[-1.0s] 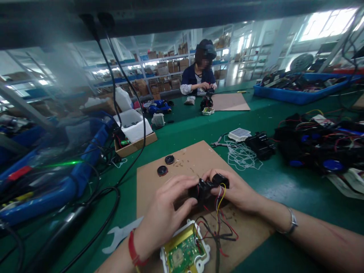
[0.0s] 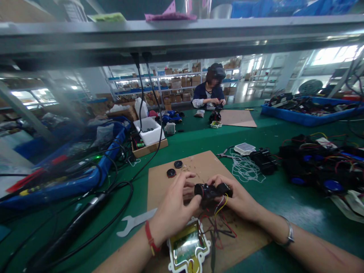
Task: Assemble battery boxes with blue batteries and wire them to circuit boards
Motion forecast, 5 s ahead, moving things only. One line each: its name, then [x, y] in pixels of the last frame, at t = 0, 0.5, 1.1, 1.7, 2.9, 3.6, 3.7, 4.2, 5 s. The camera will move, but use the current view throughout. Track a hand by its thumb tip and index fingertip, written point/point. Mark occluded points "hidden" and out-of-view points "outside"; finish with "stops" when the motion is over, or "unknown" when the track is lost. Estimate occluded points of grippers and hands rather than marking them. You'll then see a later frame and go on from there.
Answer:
black battery box with blue battery: [214, 193] [215, 195] [215, 194] [212, 198] [216, 198] [222, 191] [223, 189] [221, 187] [222, 194]
silver open-end wrench: [138, 220] [138, 220] [138, 220] [143, 221] [174, 209] [157, 210] stops
round black cap: [171, 173] [171, 173] [171, 173] [171, 173] [171, 173] [171, 173] [171, 173] [170, 171] [208, 185]
left hand: [198, 197]/[200, 181] [200, 194]/[198, 184] [202, 202]/[204, 190] [135, 228]/[139, 226] [173, 217]/[183, 211] [203, 204]/[205, 183] [222, 202]/[223, 185] [196, 181]/[196, 177] [214, 191]/[215, 186]
right hand: [214, 197]/[218, 195] [213, 201]/[219, 197] [215, 202]/[220, 198] [214, 200]/[219, 198] [215, 200]/[213, 194] [230, 194]/[216, 183] [226, 192]/[215, 166] [216, 192]/[220, 187] [214, 203]/[217, 189]

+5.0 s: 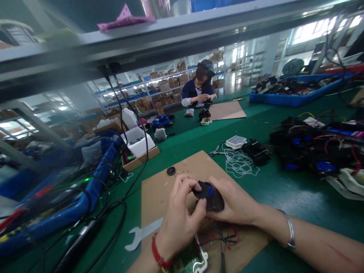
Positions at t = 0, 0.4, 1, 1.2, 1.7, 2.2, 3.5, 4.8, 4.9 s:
black battery box with blue battery: [213, 199] [214, 202] [214, 205] [213, 206] [213, 207] [214, 205] stops
round black cap: [201, 190] [203, 196] [200, 196] [203, 201] [202, 202] [203, 200] stops
left hand: [202, 199]/[201, 194] [206, 205]/[206, 189] [202, 210]/[211, 194] [207, 211]/[209, 192] [207, 208]/[207, 194] [205, 204]/[203, 184] [205, 209]/[204, 184] [205, 209]/[214, 199] [203, 213]/[222, 208]
right hand: [206, 211]/[208, 194] [207, 212]/[208, 196] [213, 210]/[206, 197] [212, 212]/[209, 200] [213, 212]/[209, 200] [210, 210]/[209, 199] [213, 212]/[209, 199] [221, 212]/[209, 200] [220, 211]/[208, 198]

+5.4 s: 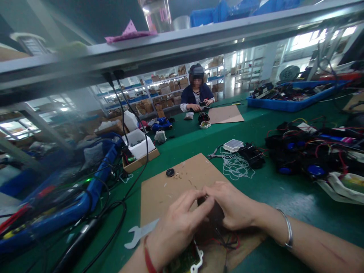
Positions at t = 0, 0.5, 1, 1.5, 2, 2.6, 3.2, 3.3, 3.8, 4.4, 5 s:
black battery box with blue battery: [213, 210] [210, 207] [209, 212] [210, 212] [211, 209] [211, 209] [212, 210] [210, 207] [209, 210] [208, 208] [218, 190]
silver open-end wrench: [145, 231] [145, 237] [167, 241] [167, 227] [173, 218] [178, 221] [181, 210] [180, 207] [173, 237] [176, 214] [143, 232]
round black cap: [202, 202] [203, 201] [202, 208] [203, 209] [204, 204] [202, 204] [203, 204] [203, 201] [201, 205] [201, 204] hidden
left hand: [206, 214]/[219, 204] [142, 243]/[142, 234] [178, 237]/[175, 244] [172, 231]/[178, 234] [183, 221]/[179, 231] [193, 218]/[187, 237] [183, 217]/[186, 223] [183, 210]/[184, 219] [207, 217]/[198, 230] [190, 214]/[184, 232] outside/[189, 226]
right hand: [215, 216]/[206, 205] [216, 209]/[209, 203] [218, 214]/[206, 206] [221, 216]/[208, 207] [219, 212]/[209, 203] [216, 212]/[208, 204] [219, 215]/[211, 206] [217, 214]/[210, 205] [220, 210]/[210, 204] [217, 208]/[208, 201] [214, 182]/[212, 171]

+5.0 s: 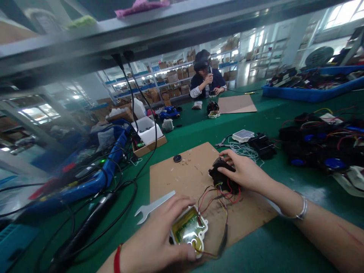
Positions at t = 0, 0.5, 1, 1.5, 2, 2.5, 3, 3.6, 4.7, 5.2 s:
black battery box with blue battery: [224, 176] [224, 183] [218, 193] [204, 185] stops
green circuit board in white housing: [189, 229] [181, 208] [184, 217] [199, 233] [199, 237] stops
thin white gasket loop: hidden hidden hidden hidden [243, 155] [251, 157] [236, 158] [192, 187] [184, 245] [189, 264]
left hand: [195, 252]/[194, 204] [177, 218]/[180, 192] [191, 233]/[180, 196] [189, 228]/[180, 198] [177, 215]/[174, 196] [178, 209]/[177, 189] [193, 213]/[195, 201] [182, 189]/[192, 176] [169, 247]/[180, 212] [177, 223]/[188, 217]
right hand: [220, 169]/[219, 158] [216, 171]/[214, 169] [212, 182]/[206, 179] [222, 155]/[220, 157] [244, 150]/[244, 155] [249, 136]/[251, 144] [250, 133]/[252, 138] [195, 187]/[202, 199] [195, 246]/[201, 255] outside

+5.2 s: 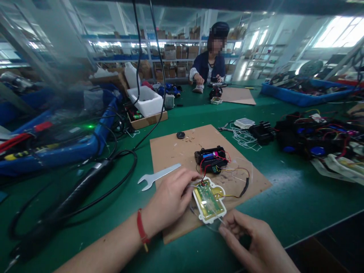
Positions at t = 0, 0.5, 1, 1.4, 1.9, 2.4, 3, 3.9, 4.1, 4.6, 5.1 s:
green circuit board in white housing: [209, 201] [217, 198] [231, 203] [226, 198] [230, 202] [232, 202] [229, 206] [224, 201] [226, 202] [240, 210] [240, 210]
thin white gasket loop: [206, 218] [216, 207] [234, 205] [236, 199] [236, 206] [237, 203] [237, 204] [232, 208] [234, 208] [228, 195] [231, 165]
left hand: [193, 186]/[204, 181] [198, 186]/[200, 180] [205, 204]/[220, 198] [208, 209]/[229, 202] [212, 207]/[229, 196] [206, 198]/[221, 195] [216, 195]/[218, 197] [217, 203]/[226, 207] [220, 206]/[229, 208] [210, 187]/[212, 194] [212, 163]/[214, 169]
right hand: [219, 228]/[224, 240] [234, 212]/[241, 220] [251, 192]/[257, 199] [245, 195]/[249, 201] [244, 195]/[243, 201] [254, 191]/[254, 196] [256, 189]/[253, 195] [238, 204]/[238, 211] [241, 202]/[242, 208] [245, 192]/[246, 196] [253, 167]/[254, 168]

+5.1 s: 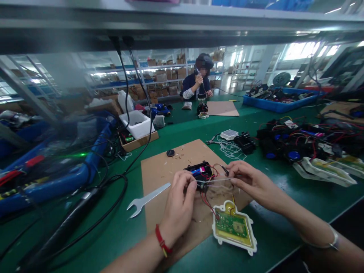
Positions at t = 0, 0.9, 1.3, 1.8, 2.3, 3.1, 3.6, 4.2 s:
thin white gasket loop: [212, 180] [204, 171] [201, 173] [200, 173] [203, 172] [201, 173] [201, 172] [205, 172]
left hand: [194, 180]/[197, 186] [192, 173]/[192, 180] [191, 176]/[189, 180] [189, 173]/[186, 172] [192, 176]/[190, 174] [193, 176]/[189, 175] [190, 177]/[191, 171] [199, 167]/[202, 165]
right hand: [231, 180]/[232, 180] [216, 167]/[218, 167] [212, 171]/[215, 167] [210, 171]/[213, 167] [214, 172]/[216, 166] [210, 169]/[213, 166] stops

